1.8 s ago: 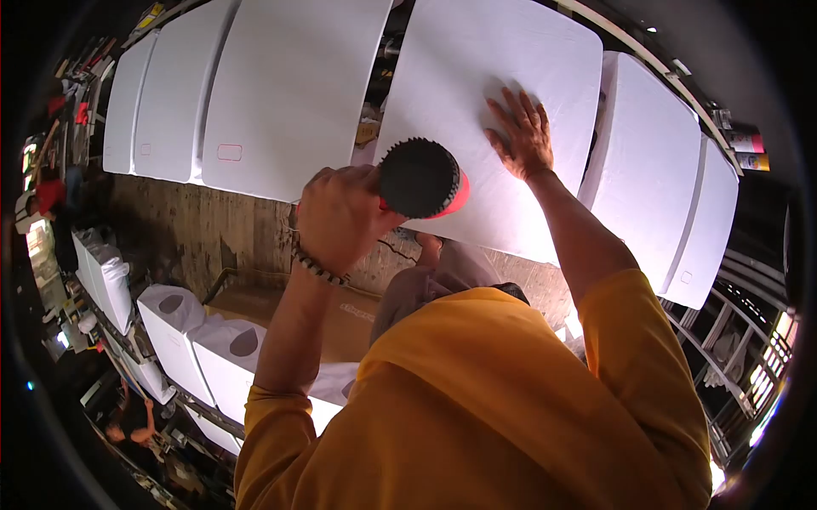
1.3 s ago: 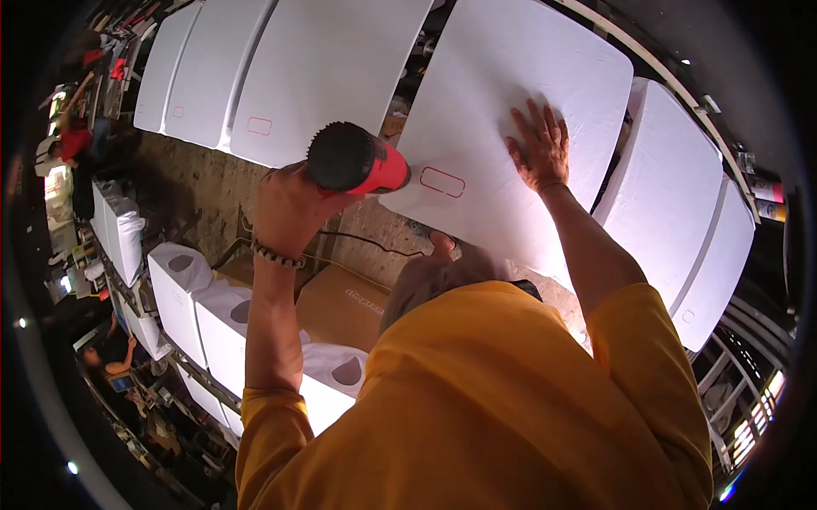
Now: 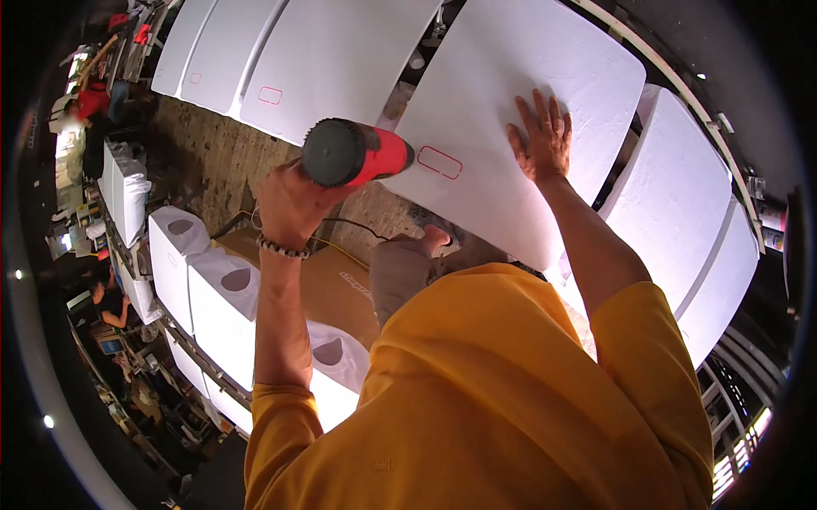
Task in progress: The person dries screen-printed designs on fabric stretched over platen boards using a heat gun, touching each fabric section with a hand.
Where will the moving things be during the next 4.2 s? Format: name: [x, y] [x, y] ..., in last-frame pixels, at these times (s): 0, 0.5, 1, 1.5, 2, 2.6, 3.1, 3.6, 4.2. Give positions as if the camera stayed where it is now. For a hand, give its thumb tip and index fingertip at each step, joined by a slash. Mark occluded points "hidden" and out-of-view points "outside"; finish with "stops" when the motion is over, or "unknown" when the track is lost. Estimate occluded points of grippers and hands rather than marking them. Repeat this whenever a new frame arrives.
red and black heat gun: [352, 156] [417, 168] [419, 174] [393, 169] [338, 152] [388, 125] [285, 138] [48, 178] [190, 98]
left hand: [359, 183]/[330, 172] [419, 197]/[387, 180] [417, 203]/[382, 189] [394, 196]/[364, 176] [334, 179]/[314, 160] [381, 157]/[357, 134] [273, 168]/[261, 149] [88, 172]/[78, 168] [189, 114]/[181, 113]

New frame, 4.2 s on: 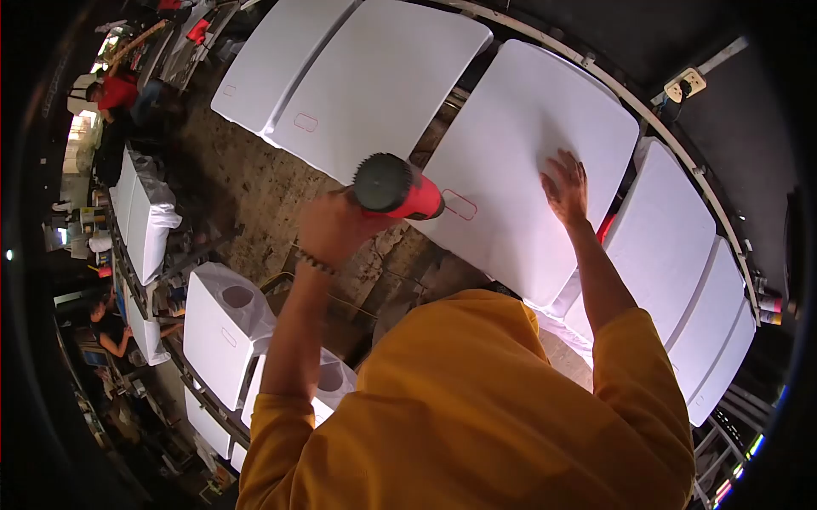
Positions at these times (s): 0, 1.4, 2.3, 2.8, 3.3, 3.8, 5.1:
red and black heat gun: [397, 190] [277, 266] [276, 286] [275, 271] [358, 190] [401, 174] [449, 177]
left hand: [399, 219]/[371, 206] [284, 300]/[268, 270] [282, 313]/[269, 276] [279, 292]/[260, 261] [361, 224]/[333, 195] [403, 206]/[365, 186] [445, 208]/[418, 179]
right hand: [547, 177]/[551, 162] [475, 162]/[450, 174] [437, 229]/[414, 242] [454, 213]/[432, 230] [519, 169]/[535, 187] [535, 186]/[546, 170] [534, 187]/[544, 170]

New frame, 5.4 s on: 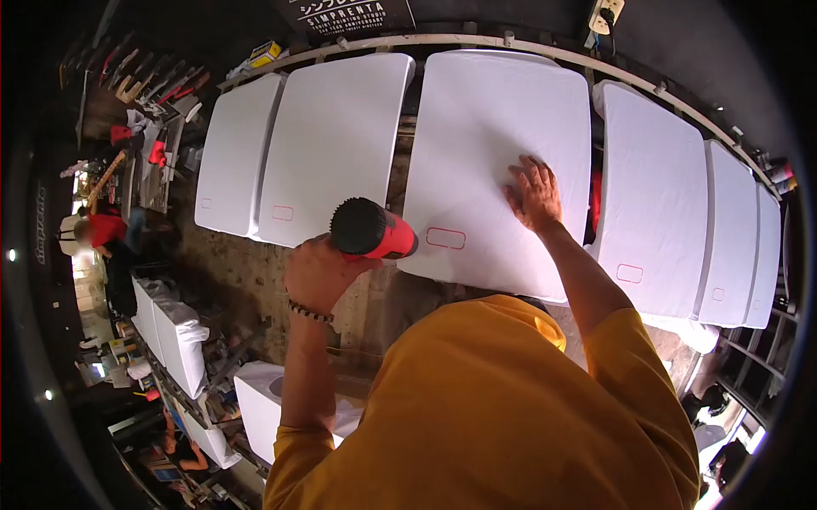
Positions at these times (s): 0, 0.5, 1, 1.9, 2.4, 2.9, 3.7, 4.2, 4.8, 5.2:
red and black heat gun: [371, 232] [423, 224] [448, 231] [402, 220] [445, 230] [380, 231] [441, 229] [435, 238] [375, 231] [377, 227]
left hand: [382, 263]/[346, 250] [433, 253]/[395, 239] [452, 258]/[416, 242] [409, 247]/[372, 237] [443, 261]/[412, 237] [381, 259]/[350, 246] [445, 262]/[410, 242] [436, 268]/[403, 250] [381, 260]/[351, 247] [381, 254]/[351, 244]

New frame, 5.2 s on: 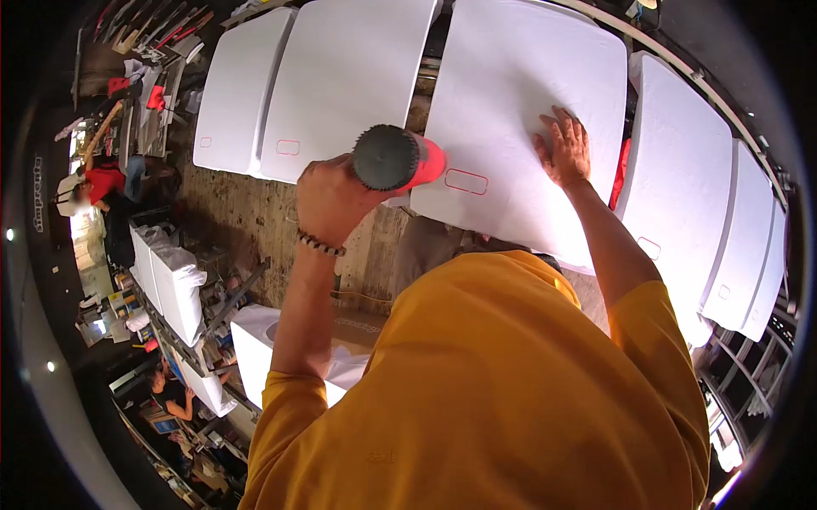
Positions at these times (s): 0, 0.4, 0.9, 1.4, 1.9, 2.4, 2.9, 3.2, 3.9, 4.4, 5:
red and black heat gun: [397, 161] [442, 174] [468, 168] [298, 202] [225, 152] [234, 138] [217, 136] [214, 134] [232, 136] [213, 147] [238, 137]
left hand: [399, 192]/[365, 178] [436, 207]/[406, 186] [466, 200]/[429, 180] [301, 228]/[276, 217] [230, 172]/[213, 169] [234, 160]/[221, 153] [217, 156]/[204, 152] [215, 152]/[202, 149] [231, 151]/[217, 147] [213, 164]/[203, 156] [235, 156]/[221, 149]
right hand: [537, 136]/[542, 114] [538, 136]/[544, 114] [538, 137]/[543, 114] [533, 132]/[541, 112] [329, 116]/[327, 90] stops

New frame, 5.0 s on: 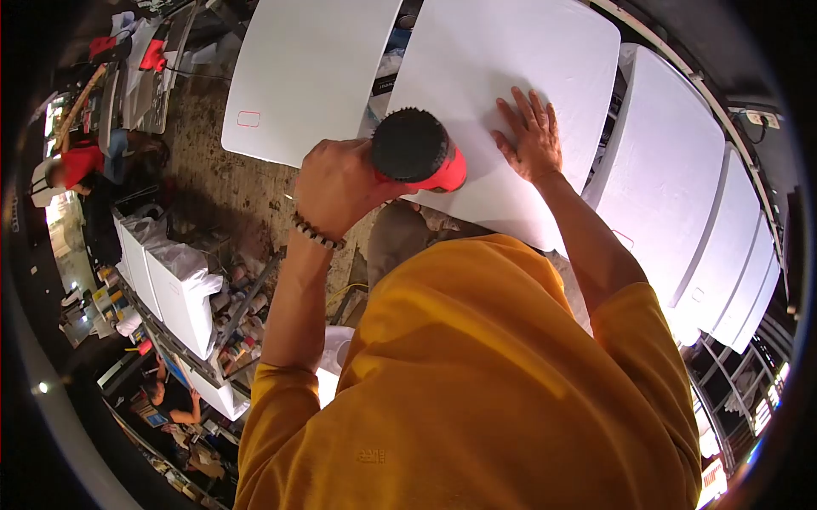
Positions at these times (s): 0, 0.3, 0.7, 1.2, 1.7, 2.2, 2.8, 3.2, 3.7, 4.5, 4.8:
red and black heat gun: [419, 152] [426, 147] [388, 163] [412, 164] [342, 157] [358, 133] [382, 140] [422, 151] [355, 154] [227, 157] [122, 177]
left hand: [412, 183]/[377, 164] [417, 183]/[382, 162] [389, 192]/[356, 175] [406, 194]/[376, 171] [341, 188]/[311, 168] [359, 163]/[329, 144] [377, 162]/[345, 152] [410, 172]/[382, 154] [354, 180]/[324, 164] [215, 182]/[202, 157] [121, 180]/[108, 169]

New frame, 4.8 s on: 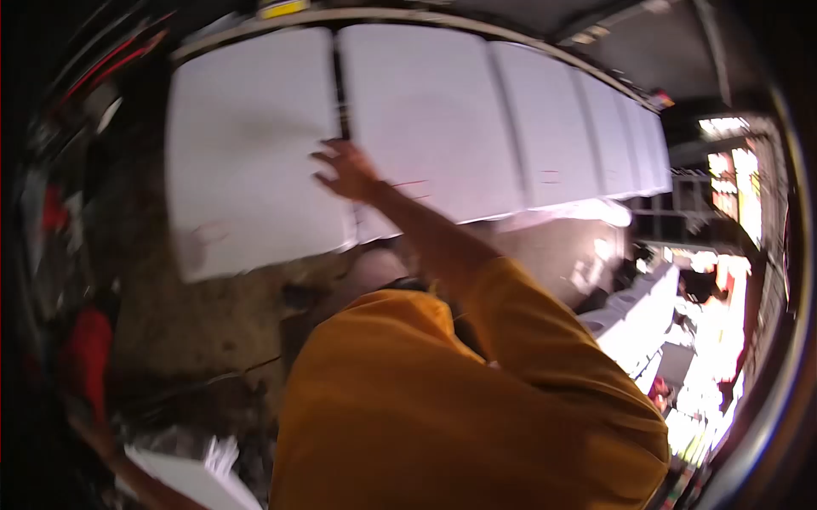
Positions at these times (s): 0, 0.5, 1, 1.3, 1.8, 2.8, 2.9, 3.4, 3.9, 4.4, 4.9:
red and black heat gun: [87, 357] [170, 263] [173, 234] [174, 230] [136, 256] [144, 245] [147, 241] [172, 232] [143, 257] [148, 252] [147, 266]
left hand: [88, 362]/[67, 352] [172, 287]/[152, 284] [173, 255]/[155, 247] [174, 254]/[157, 247] [144, 277]/[123, 279] [153, 267]/[131, 270] [157, 262]/[135, 265] [177, 257]/[155, 252] [155, 277]/[132, 280] [158, 273]/[137, 275] [158, 286]/[135, 288]
right hand: [315, 178]/[312, 156] [250, 169]/[238, 146] stops

